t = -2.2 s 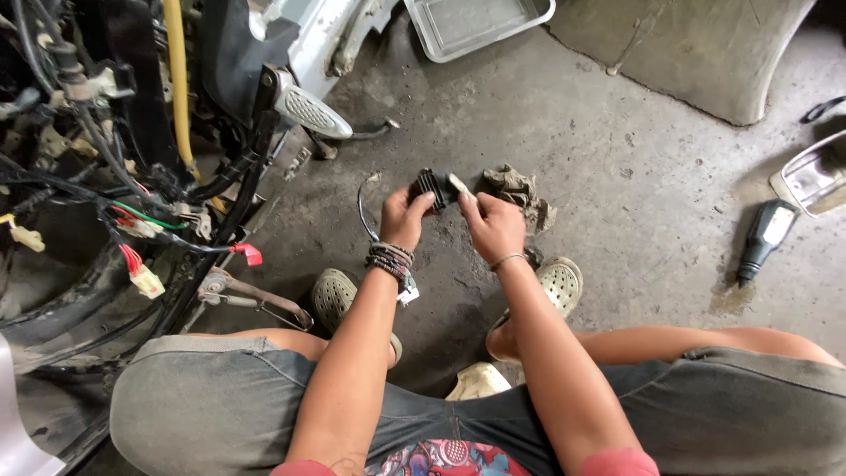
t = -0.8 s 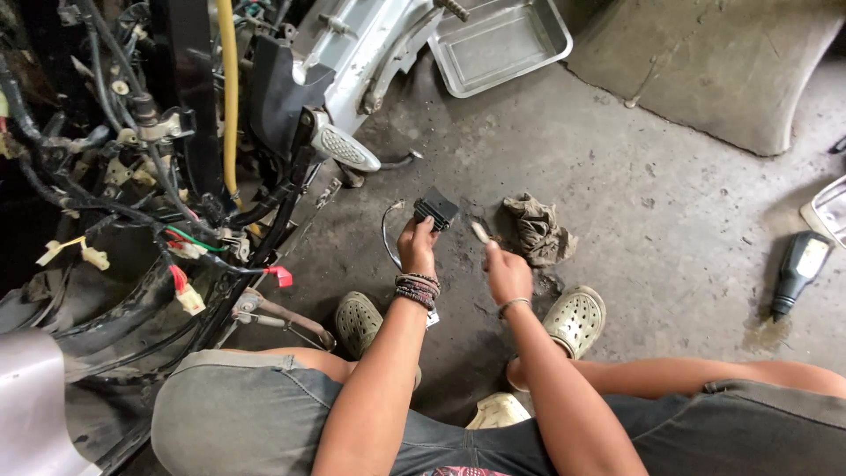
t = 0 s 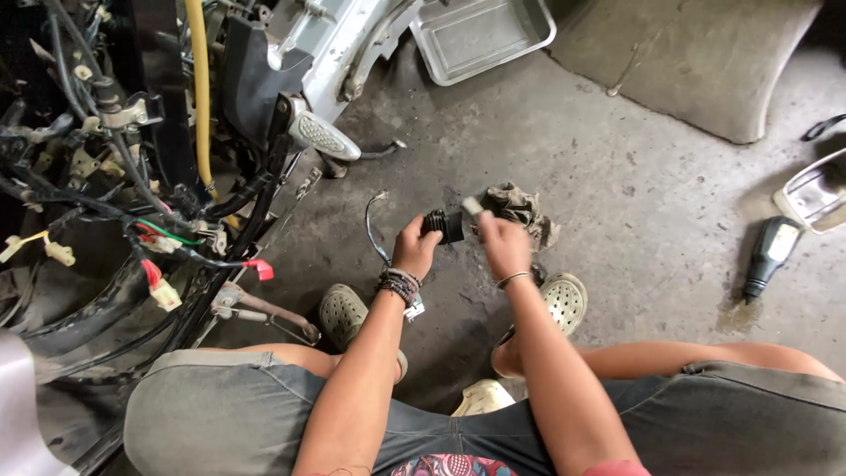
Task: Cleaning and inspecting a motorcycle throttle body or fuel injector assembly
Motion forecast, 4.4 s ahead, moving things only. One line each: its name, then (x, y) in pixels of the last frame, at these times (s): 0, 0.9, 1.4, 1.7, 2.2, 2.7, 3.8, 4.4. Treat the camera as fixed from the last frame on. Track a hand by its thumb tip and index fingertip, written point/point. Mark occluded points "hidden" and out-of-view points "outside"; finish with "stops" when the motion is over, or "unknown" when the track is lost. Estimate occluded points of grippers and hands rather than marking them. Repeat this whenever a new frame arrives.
black ribbed plastic cover: (444, 226) (440, 222) (441, 229) (442, 229) (449, 250) (445, 256) (427, 228) (444, 235)
white toothbrush: (477, 213) (478, 204) (466, 219) (466, 220) (465, 236) (473, 246) (455, 223) (468, 228)
left hand: (439, 233)/(437, 220) (436, 234)/(433, 219) (439, 240)/(438, 223) (438, 242)/(433, 224) (441, 254)/(438, 242) (434, 261)/(433, 245) (428, 237)/(419, 226) (438, 246)/(435, 229)
right hand: (486, 215)/(482, 238) (484, 210)/(484, 236) (472, 222)/(476, 247) (472, 225)/(480, 250) (471, 238)/(481, 252) (482, 248)/(500, 255) (462, 228)/(470, 244) (475, 232)/(485, 246)

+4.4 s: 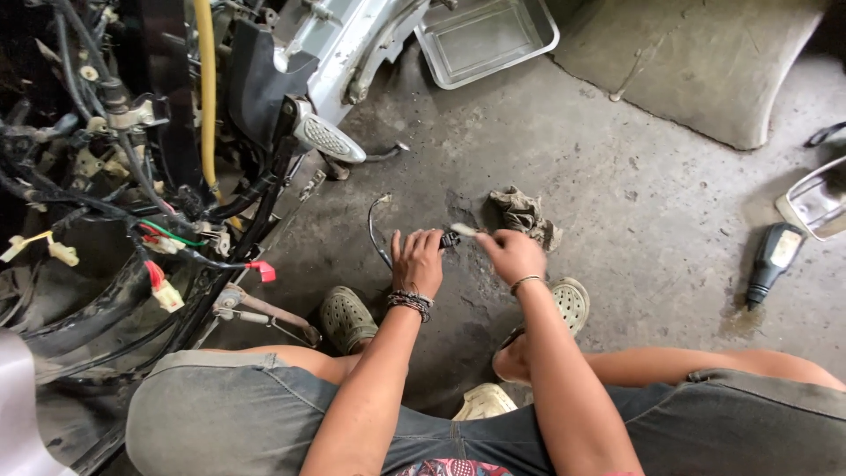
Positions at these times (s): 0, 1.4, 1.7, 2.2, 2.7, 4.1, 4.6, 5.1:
black ribbed plastic cover: (448, 239) (445, 242) (440, 242) (436, 241) (435, 215) (424, 193) (412, 182) (426, 190)
white toothbrush: (472, 233) (463, 233) (454, 238) (460, 240) (459, 221) (497, 199) (461, 218) (447, 220)
left hand: (442, 251)/(439, 233) (436, 252)/(435, 238) (440, 252)/(433, 244) (434, 245)/(431, 242) (441, 217)/(438, 213) (414, 200)/(420, 197) (399, 191)/(409, 197) (417, 205)/(424, 209)
right hand: (479, 237)/(490, 251) (470, 239)/(479, 255) (462, 244)/(466, 255) (468, 244)/(481, 260) (467, 229)/(476, 244) (505, 210)/(506, 230) (467, 226)/(470, 247) (456, 229)/(457, 243)

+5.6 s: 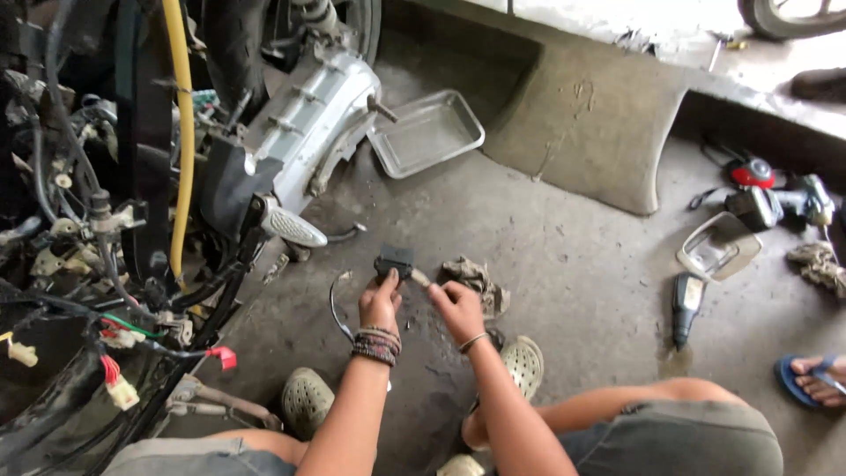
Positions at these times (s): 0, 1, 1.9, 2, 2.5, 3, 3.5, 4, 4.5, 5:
black ribbed plastic cover: (393, 264) (409, 276) (412, 279) (420, 280) (422, 288) (423, 285) (417, 289) (416, 284) (425, 292) (426, 289)
white toothbrush: (423, 280) (427, 281) (447, 274) (427, 287) (435, 283) (447, 276) (445, 279) (450, 272) (441, 284) (460, 288)
left hand: (393, 272)/(390, 276) (417, 283)/(411, 283) (408, 291)/(407, 291) (415, 296)/(414, 288) (423, 295)/(417, 295) (420, 291)/(416, 290) (416, 291)/(409, 289) (420, 292)/(413, 292) (425, 303)/(419, 289) (422, 298)/(421, 281)
right hand: (433, 290)/(436, 302) (437, 287)/(444, 305) (456, 281)/(466, 302) (436, 293)/(450, 309) (443, 291)/(453, 304) (455, 285)/(462, 299) (453, 286)/(462, 302) (457, 283)/(467, 296) (451, 290)/(462, 296) (469, 292)/(479, 299)

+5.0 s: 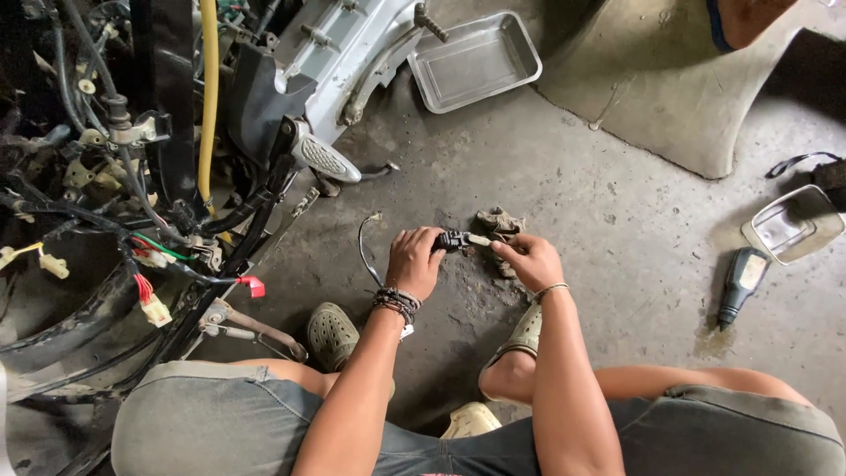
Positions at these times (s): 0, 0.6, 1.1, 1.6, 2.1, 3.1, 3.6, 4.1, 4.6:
black ribbed plastic cover: (449, 241) (449, 242) (448, 241) (438, 228) (421, 224) (456, 243) (449, 232) (452, 227) (420, 211)
white toothbrush: (485, 242) (472, 239) (482, 232) (458, 221) (464, 217) (467, 225) (493, 209) (486, 216) (479, 221)
left hand: (444, 250)/(444, 231) (445, 250)/(447, 231) (441, 251)/(445, 231) (436, 241)/(429, 226) (429, 237)/(412, 228) (457, 251)/(453, 241) (450, 245)/(445, 233) (455, 239)/(443, 225) (405, 216)/(415, 213)
right hand: (494, 247)/(504, 256) (482, 245)/(492, 253) (489, 238)/(497, 248) (461, 231)/(473, 250) (467, 227)/(479, 245) (468, 234)/(484, 252) (493, 219)/(503, 241) (489, 217)/(489, 241) (479, 230)/(484, 248)

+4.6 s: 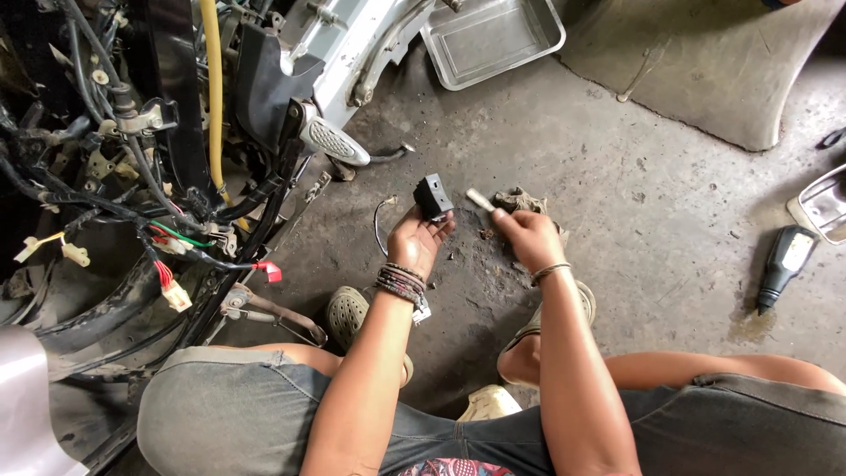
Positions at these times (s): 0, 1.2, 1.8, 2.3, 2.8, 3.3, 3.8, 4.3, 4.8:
black ribbed plastic cover: (432, 197) (431, 220) (383, 219) (393, 203) (436, 161) (466, 161) (433, 150) (430, 156) (441, 187)
white toothbrush: (486, 205) (460, 213) (461, 314) stops
metal and black assembly with cable: (420, 308) (420, 308) (401, 285) (424, 282) hidden (418, 217) (320, 75) hidden hidden
left hand: (417, 202)/(428, 200) (419, 209)/(422, 220) (366, 221)/(369, 224) (378, 200)/(378, 198) (419, 145)/(430, 152) (429, 166)/(445, 133) (410, 157)/(416, 141) (397, 149)/(415, 133) (426, 171)/(448, 153)
right hand: (493, 216)/(500, 234) (470, 219)/(478, 229) (399, 317)/(436, 298) (450, 296)/(455, 273) (526, 247)/(505, 200) (566, 266)/(532, 191) (535, 141)/(527, 161) (528, 128)/(533, 171) (514, 80)/(480, 166)

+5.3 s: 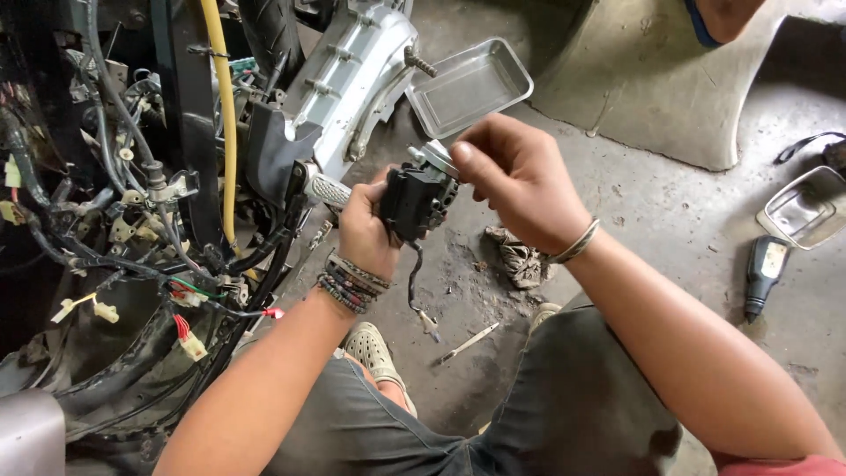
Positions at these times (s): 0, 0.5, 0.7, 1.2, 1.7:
black ribbed plastic cover: (412, 202) (449, 178) (480, 124) (473, 151) (463, 179)
metal and black assembly with cable: (434, 172) (456, 145) (435, 163) (415, 159) (432, 163)
left hand: (379, 179)/(401, 171) (405, 141)/(440, 147) (413, 152)/(419, 133) (377, 150)/(392, 141) (413, 173)/(429, 152)
right hand: (455, 147)/(452, 152) (471, 147)/(482, 116) (526, 123)/(507, 85) (515, 141)/(491, 120) (494, 160)/(482, 121)

